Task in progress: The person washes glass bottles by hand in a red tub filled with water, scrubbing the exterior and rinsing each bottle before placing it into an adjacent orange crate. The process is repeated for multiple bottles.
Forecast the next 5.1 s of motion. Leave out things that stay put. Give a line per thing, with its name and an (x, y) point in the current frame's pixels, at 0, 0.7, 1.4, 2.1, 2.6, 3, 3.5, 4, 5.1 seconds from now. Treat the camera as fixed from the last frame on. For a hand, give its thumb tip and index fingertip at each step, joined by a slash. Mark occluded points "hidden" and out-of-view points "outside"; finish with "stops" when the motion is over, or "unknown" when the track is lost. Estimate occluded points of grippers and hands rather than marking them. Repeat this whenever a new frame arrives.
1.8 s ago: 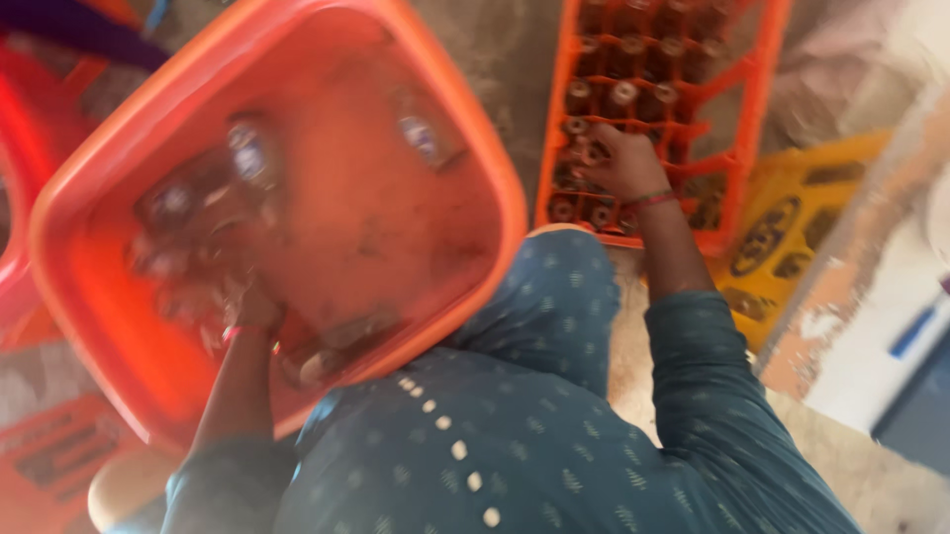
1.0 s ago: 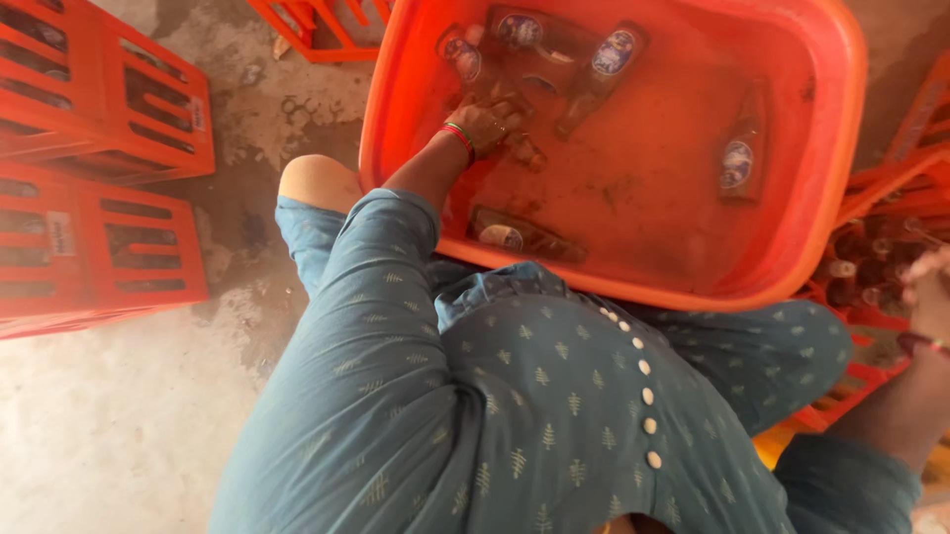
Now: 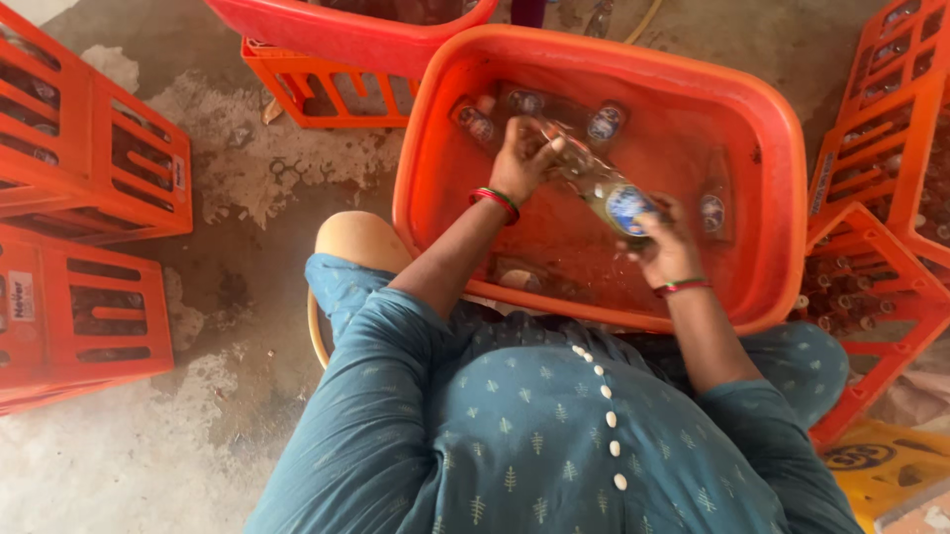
clear glass bottle with blue label: (606, 190) (626, 191) (629, 199) (598, 215) (608, 217) (616, 204) (625, 187) (608, 192) (602, 193)
left hand: (566, 156)/(549, 134) (557, 169)/(561, 161) (574, 168)/(573, 160) (559, 162)/(557, 157) (567, 167)/(567, 159) (561, 155)/(557, 155) (550, 159)/(532, 163) (552, 156)/(554, 146) (539, 173)/(547, 175)
right hand: (656, 218)/(658, 198) (688, 187)/(656, 200) (699, 194)/(669, 199) (683, 205)/(642, 214) (690, 206)/(661, 210) (679, 193)/(649, 204) (707, 181)/(686, 188) (671, 195)/(634, 204) (661, 190)/(651, 198)

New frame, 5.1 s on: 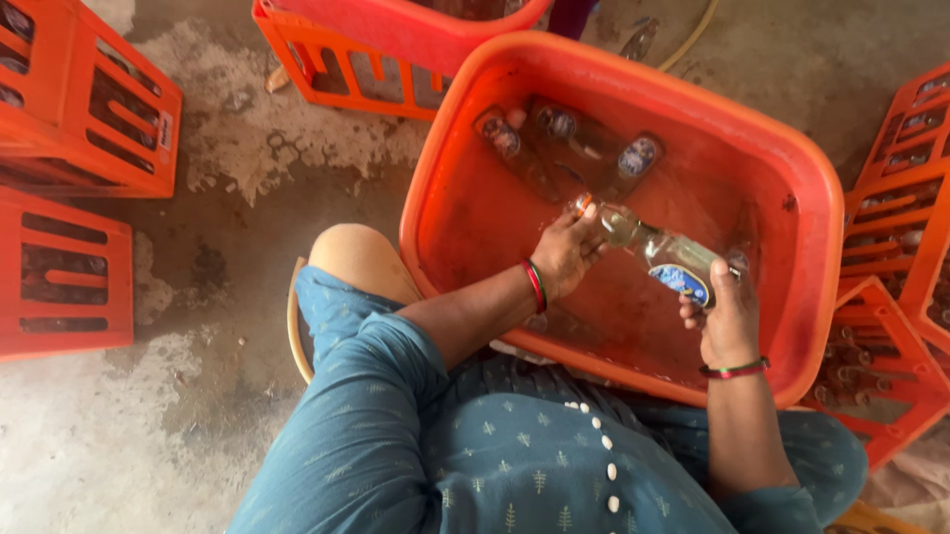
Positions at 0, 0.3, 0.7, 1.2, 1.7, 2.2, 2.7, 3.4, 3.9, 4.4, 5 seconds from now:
clear glass bottle with blue label: (662, 254) (661, 257) (665, 251) (664, 262) (663, 261) (665, 263) (661, 263) (661, 265) (661, 273) (641, 267) (643, 267)
left hand: (590, 211)/(597, 213) (582, 207)/(595, 215) (586, 202)/(605, 215) (589, 210)/(602, 226) (589, 209)/(601, 226) (593, 213)/(604, 228) (595, 216)/(608, 233) (597, 225)/(607, 242) (590, 236)/(612, 250) (566, 221)/(585, 234) (566, 209)/(583, 232)
right hand: (723, 263)/(706, 266) (719, 262)/(701, 266) (725, 262)/(701, 261) (721, 264)/(710, 268) (716, 264)/(704, 267) (718, 263)/(706, 267) (718, 266)/(710, 270) (715, 266)/(711, 272) (694, 276)/(707, 273) (681, 279)/(678, 263) (684, 289)/(675, 271)

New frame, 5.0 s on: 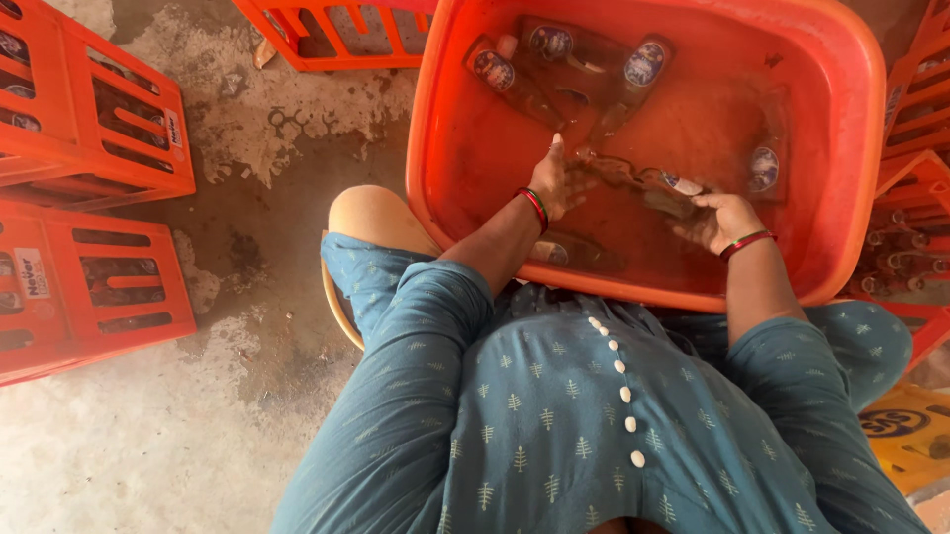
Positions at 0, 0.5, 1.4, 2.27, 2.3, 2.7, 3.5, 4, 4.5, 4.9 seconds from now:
clear glass bottle with blue label: (650, 184) (642, 188) (663, 185) (672, 171) (668, 169) (644, 195) (639, 200) (655, 195) stops
left hand: (558, 139)/(581, 159) (584, 154)/(585, 157) (591, 130)/(598, 146) (585, 133)/(614, 149) (582, 136)/(608, 152) (590, 151)/(591, 159) (623, 189)/(620, 157) (618, 189)/(620, 184) stops
right hand: (697, 199)/(686, 182) (685, 200)/(673, 183) (724, 184)/(696, 184) (715, 160)/(729, 169) (713, 161)/(726, 168) (686, 189)/(669, 178) (627, 230)/(643, 187) (639, 215)/(653, 186) (642, 219)/(649, 203) (644, 225)/(653, 216)

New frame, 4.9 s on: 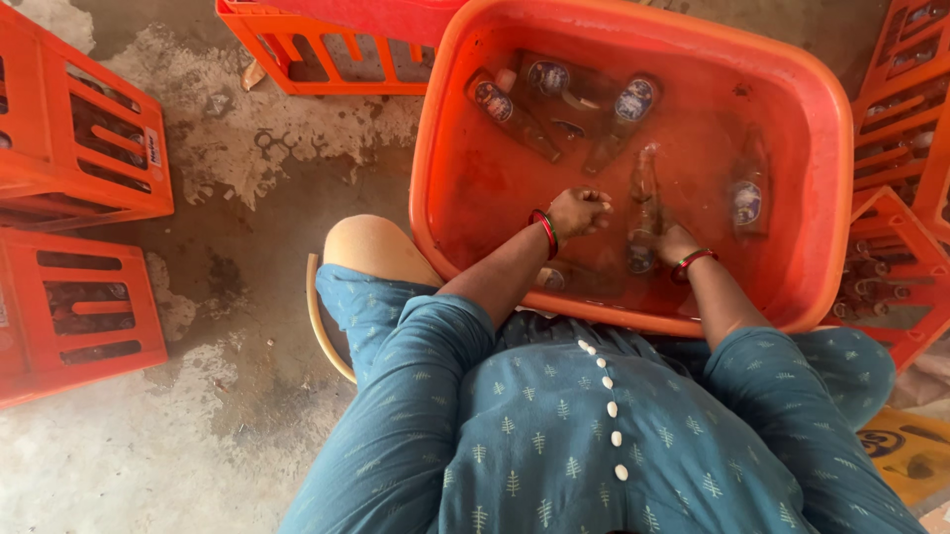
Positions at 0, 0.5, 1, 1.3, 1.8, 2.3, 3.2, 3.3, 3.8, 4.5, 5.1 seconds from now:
clear glass bottle with blue label: (644, 212) (654, 197) (666, 192) (681, 159) (671, 175) (662, 173) (627, 192) (628, 197) (639, 203) (658, 217) (671, 177)
left hand: (604, 205)/(606, 202) (648, 159)/(635, 102) (632, 75)/(665, 100) (657, 132)/(658, 107) (632, 131)/(642, 117) (634, 99)/(619, 110) (557, 135)/(566, 152) (556, 145)/(564, 158) (571, 154)/(583, 164) (588, 169)/(602, 183) (664, 129)/(664, 126)
right hand: (630, 237)/(637, 229) (631, 221)/(648, 178) (718, 201)/(682, 185) (739, 169)/(685, 170) (719, 173)/(676, 183) (716, 178)/(687, 169) (703, 197)/(653, 190) (703, 197)/(652, 194) (710, 201)/(661, 191) (727, 217)/(688, 201) (655, 227)/(686, 197)

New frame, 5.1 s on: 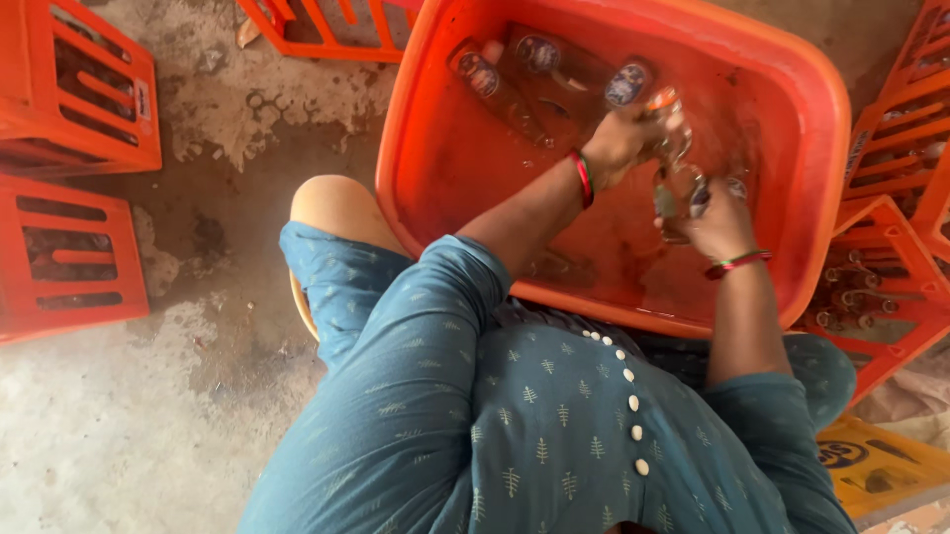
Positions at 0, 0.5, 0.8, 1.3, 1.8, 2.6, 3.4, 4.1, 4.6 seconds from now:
clear glass bottle with blue label: (678, 171) (635, 190) (631, 193) (631, 196) (629, 197) (678, 123) (682, 195) (671, 174) (686, 179)
left hand: (675, 120)/(675, 117) (643, 174)/(639, 161) (640, 180)/(634, 179) (641, 175)/(638, 169) (636, 177)/(629, 161) (704, 127)/(698, 64) (678, 150)/(674, 122) (668, 140)/(675, 118) (674, 134)/(690, 116)
right hand: (658, 220)/(692, 192) (622, 236)/(652, 213) (640, 225)/(650, 215) (629, 231)/(646, 216) (628, 239)/(642, 219) (648, 205)/(683, 140) (723, 170)/(675, 185) (707, 188)/(667, 195) (723, 187)/(656, 201)

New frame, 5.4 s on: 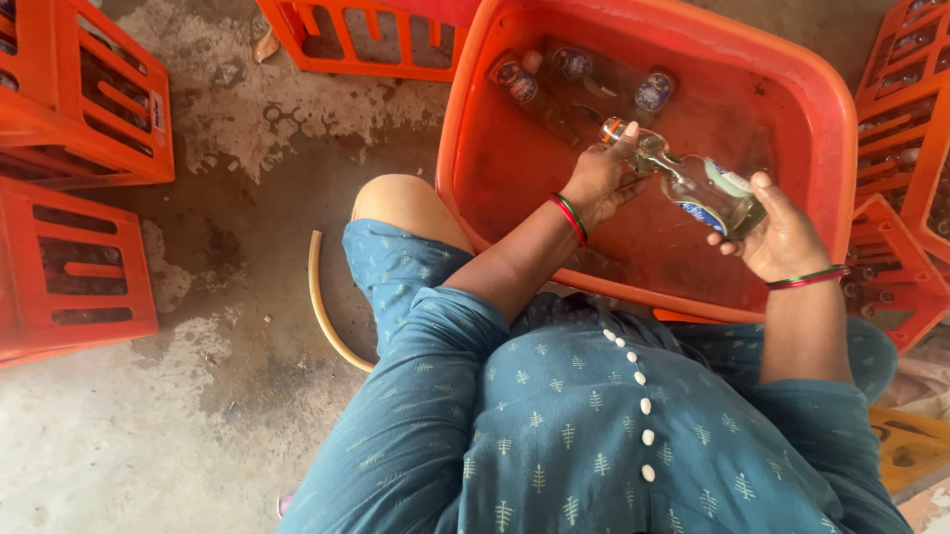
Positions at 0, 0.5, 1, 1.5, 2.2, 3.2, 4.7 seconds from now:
clear glass bottle with blue label: (692, 182) (705, 173) (712, 171) (706, 175) (708, 181) (701, 174) (695, 207)
left hand: (633, 125)/(637, 141) (637, 123)/(650, 144) (637, 126)/(646, 144) (632, 129)/(653, 148) (661, 166)/(655, 167) (665, 173)/(659, 171) (610, 119)/(633, 137)
right hand: (767, 177)/(718, 181) (789, 160)/(740, 173) (793, 152)/(752, 165) (761, 165)/(730, 178) (682, 199)/(709, 189) (678, 196)/(689, 193) (699, 223)/(680, 189)

